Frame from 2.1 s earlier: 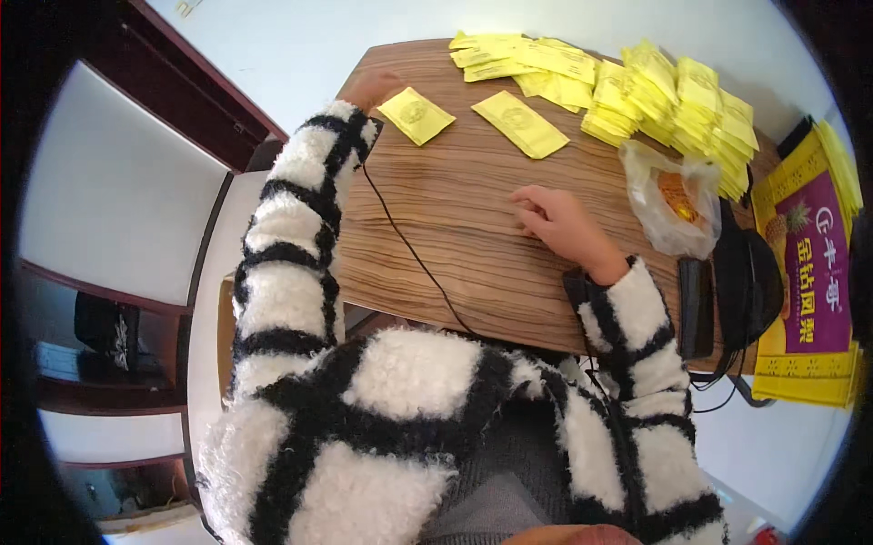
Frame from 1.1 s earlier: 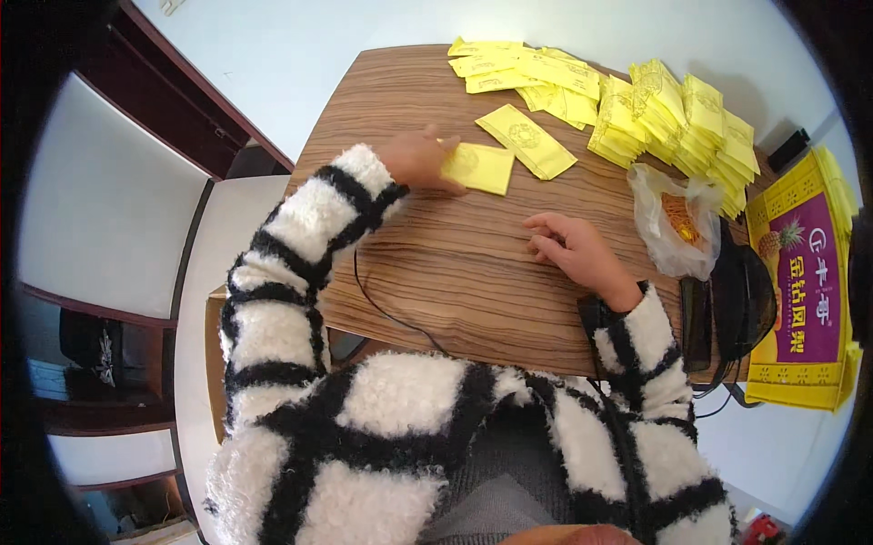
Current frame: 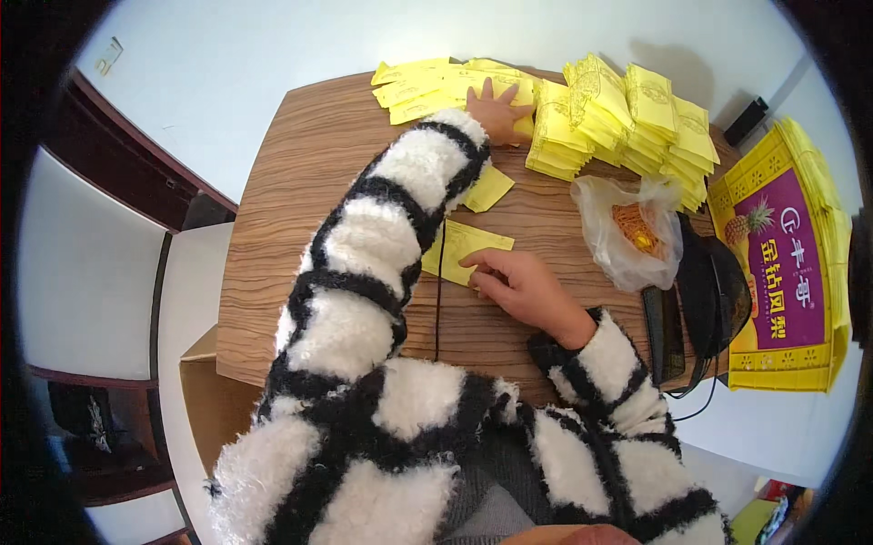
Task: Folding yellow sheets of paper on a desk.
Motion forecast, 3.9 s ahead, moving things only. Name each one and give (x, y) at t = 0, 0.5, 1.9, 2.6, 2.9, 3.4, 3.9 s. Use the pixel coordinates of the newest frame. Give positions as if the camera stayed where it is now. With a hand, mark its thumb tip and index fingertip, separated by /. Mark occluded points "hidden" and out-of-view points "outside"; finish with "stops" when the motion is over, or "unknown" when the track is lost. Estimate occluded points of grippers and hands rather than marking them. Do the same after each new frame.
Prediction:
yellow printed paper: (464, 253) (458, 266) (444, 354) (450, 347) (452, 341) (448, 338) (445, 358)
yellow printed paper: (488, 187) (476, 181) (440, 261) (398, 279) (396, 282) (400, 289) (416, 300)
left hand: (530, 147)/(532, 101) (506, 174)/(501, 128) (421, 306)/(407, 253) (368, 308)/(366, 289) (366, 306)/(367, 287) (368, 307)/(372, 289) (386, 319)/(395, 301)
right hand: (477, 275)/(467, 264) (482, 296)/(473, 285) (480, 352)/(472, 338) (496, 322)/(491, 309) (507, 311)/(511, 290) (499, 331)/(498, 307) (494, 331)/(485, 328)

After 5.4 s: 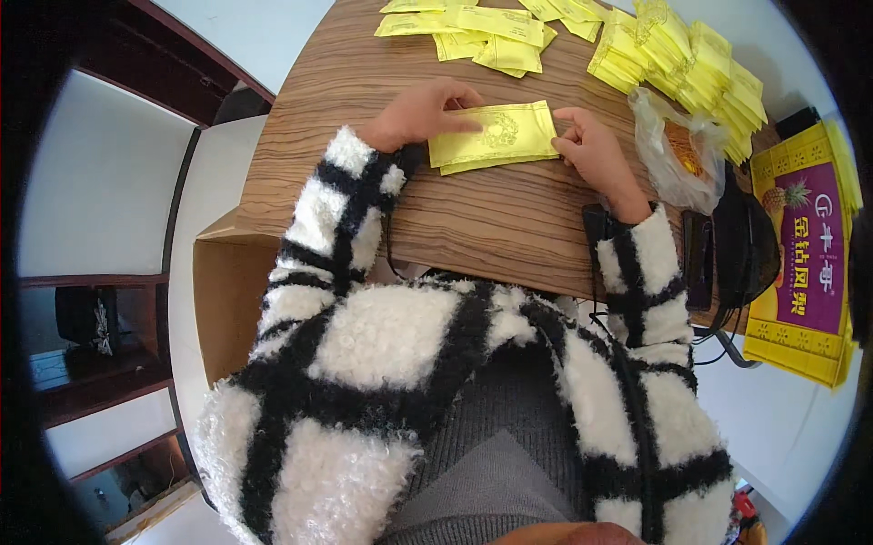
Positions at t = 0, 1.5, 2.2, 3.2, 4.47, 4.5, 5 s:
yellow printed paper: (499, 23) (499, 23) (525, 10) (508, 53) (479, 65) (478, 71) (490, 122)
left hand: (475, 127)/(478, 104) (500, 129)/(525, 84) (550, 35)/outside (479, 80)/(496, 38) (460, 58)/(457, 57) (460, 59)/(458, 59) (477, 99)/(482, 93)
right hand: (554, 140)/(555, 116) (571, 127)/(572, 106) (573, 111)/(574, 95) (578, 125)/(580, 110) (561, 127)/(565, 111) (560, 128)/(564, 113) (567, 113)/(569, 103)

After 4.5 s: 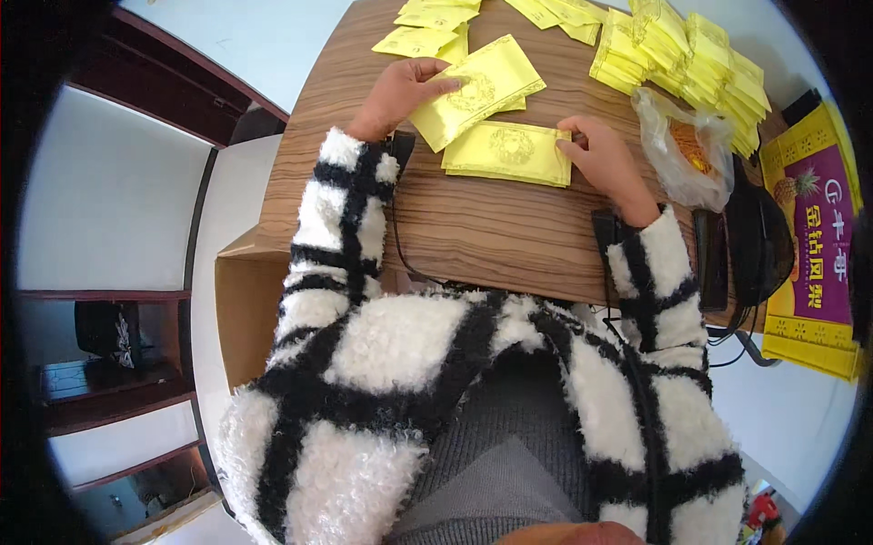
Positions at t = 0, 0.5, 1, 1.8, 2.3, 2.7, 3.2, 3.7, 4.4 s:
yellow printed paper: (476, 93) (487, 142) (497, 151) (496, 158) (496, 158) (496, 158) (496, 158) (496, 158) hidden
yellow printed paper: hidden (485, 84) (485, 84) (468, 89) (459, 67) (477, 60) (491, 99) (498, 134) (503, 150)
left hand: (461, 81)/(460, 80) (480, 118)/(485, 111) (489, 127)/(494, 115) (445, 109)/(430, 86) (435, 83)/(429, 77) (436, 68)/(443, 72) (449, 92)/(454, 89) (469, 110)/(473, 107) (433, 91)/(425, 91)

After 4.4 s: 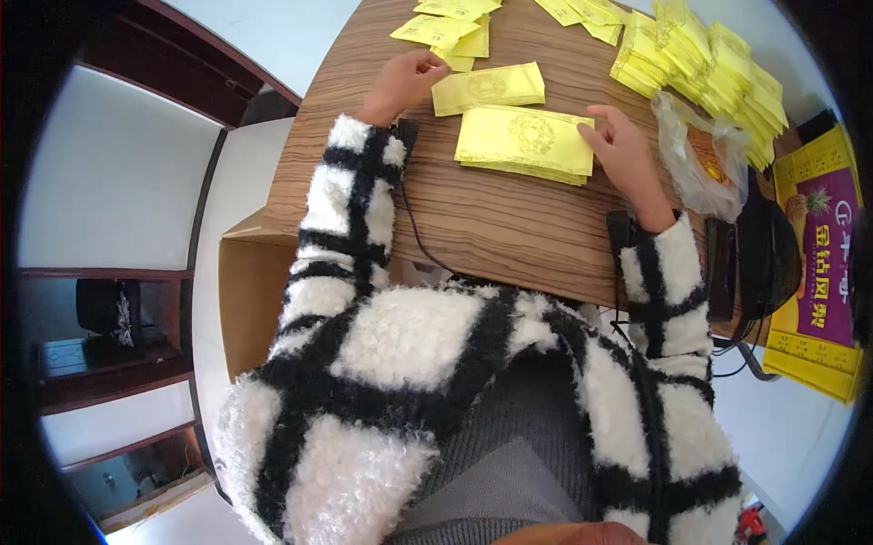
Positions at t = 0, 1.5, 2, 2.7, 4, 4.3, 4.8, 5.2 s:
yellow printed paper: (488, 89) (469, 90) (478, 52) (543, 78) (540, 58) (558, 138) (563, 103) (544, 94)
left hand: (455, 75)/(446, 74) (450, 112)/(433, 101) (450, 68)/(441, 56) (478, 75)/(468, 59) (514, 56)/(533, 58) (532, 110)/(549, 107) (514, 107)/(521, 94) (469, 63)/(471, 60)
right hand: (582, 129)/(589, 112) (581, 128)/(587, 116) (586, 127)/(592, 116) (605, 105)/(595, 95) (626, 98)/(592, 97) (611, 101)/(584, 93) (612, 95)/(606, 86) (604, 96)/(597, 97)

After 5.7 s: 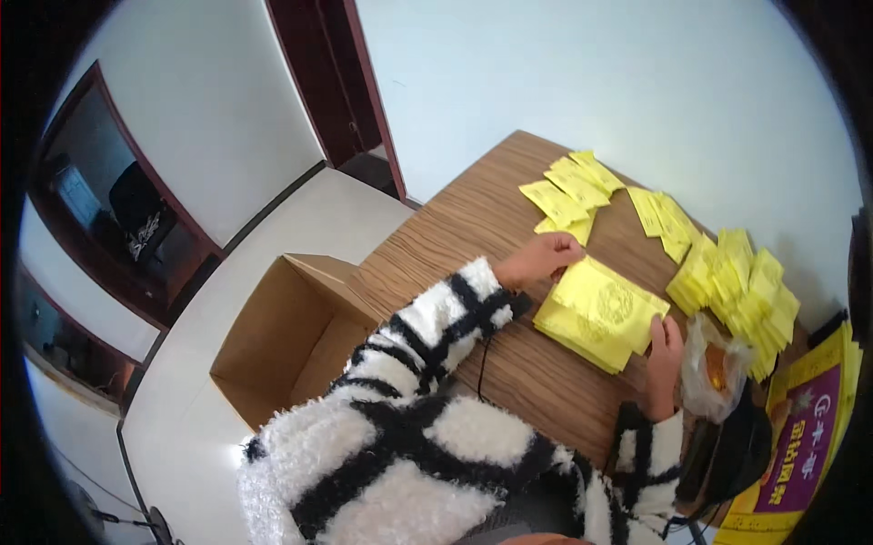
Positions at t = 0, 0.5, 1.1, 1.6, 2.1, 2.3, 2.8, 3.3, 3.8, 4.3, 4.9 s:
yellow printed paper: (611, 302) (606, 290) (598, 307) stops
yellow printed paper: (552, 202) (552, 202) (552, 202) (552, 202) (552, 202) (552, 202) (576, 198) (569, 201) (577, 214) (606, 215) (621, 281)
yellow printed paper: (577, 187) (577, 187) (577, 187) (577, 187) (577, 187) (577, 187) (595, 185) (590, 189) (585, 211) stops
yellow printed paper: (591, 224) (591, 224) (591, 224) (591, 224) (591, 224) (591, 224) (591, 224) (583, 227) (572, 241) stops
yellow printed paper: (579, 236) (579, 236) (579, 236) (579, 236) (579, 236) (579, 236) (579, 236) (571, 237) (547, 252) stops
left hand: (584, 254)/(579, 262) (585, 250)/(581, 259) (590, 268)/(581, 276) (589, 273)/(574, 279) (587, 265)/(575, 271) (584, 243)/(570, 237) (615, 224)/(597, 181) (606, 238)/(607, 205) (598, 237)/(592, 228) (596, 206)/(598, 207) (606, 252)/(610, 254)
right hand: (657, 318)/(656, 337) (653, 305)/(648, 306) (645, 315)/(641, 326) (642, 319)/(647, 315) (649, 320)/(654, 315) (657, 318)/(660, 315) (668, 302)/(669, 299) (669, 307)/(669, 305) (679, 314)/(678, 314) (677, 310)/(675, 308) (656, 310)/(653, 308)

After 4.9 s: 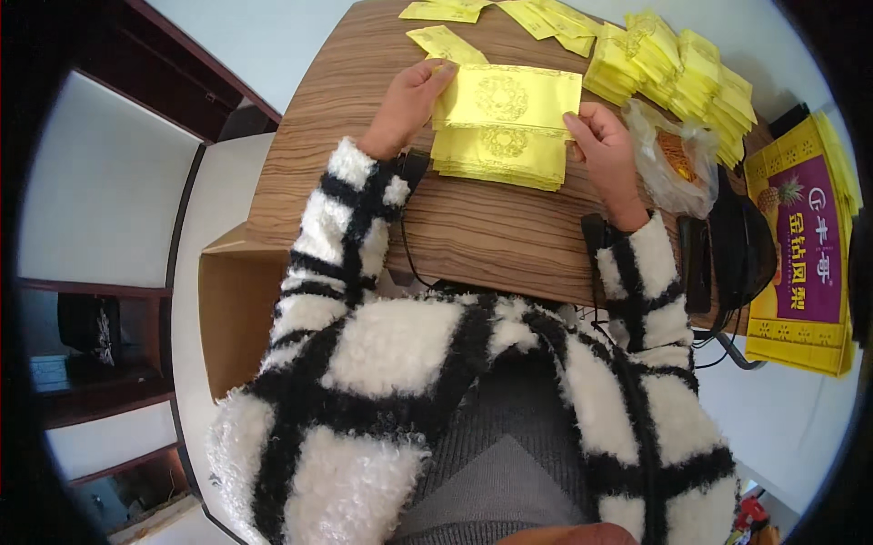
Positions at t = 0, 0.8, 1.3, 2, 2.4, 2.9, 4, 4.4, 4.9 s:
yellow printed paper: (506, 97) (449, 44) (498, 104) (494, 133) (491, 137) (499, 132) stops
yellow printed paper: (445, 45) (445, 45) (445, 45) (445, 45) (445, 45) (445, 45) (439, 16) (515, 65) (517, 76)
left hand: (452, 68)/(464, 68) (427, 50)/(429, 46) (464, 90)/(462, 77) (471, 119)/(461, 106) (428, 93)/(416, 87) (434, 67)/(407, 64) (430, 5)/(425, 10) (492, 48)/(491, 38) (475, 41)/(460, 21)
right hand: (567, 116)/(562, 114) (593, 108)/(579, 103) (578, 110)/(568, 106) (547, 136)/(562, 154) (543, 137)/(565, 154) (566, 119)/(582, 142) (577, 111)/(583, 127) (600, 93)/(582, 99) (587, 106)/(577, 101)

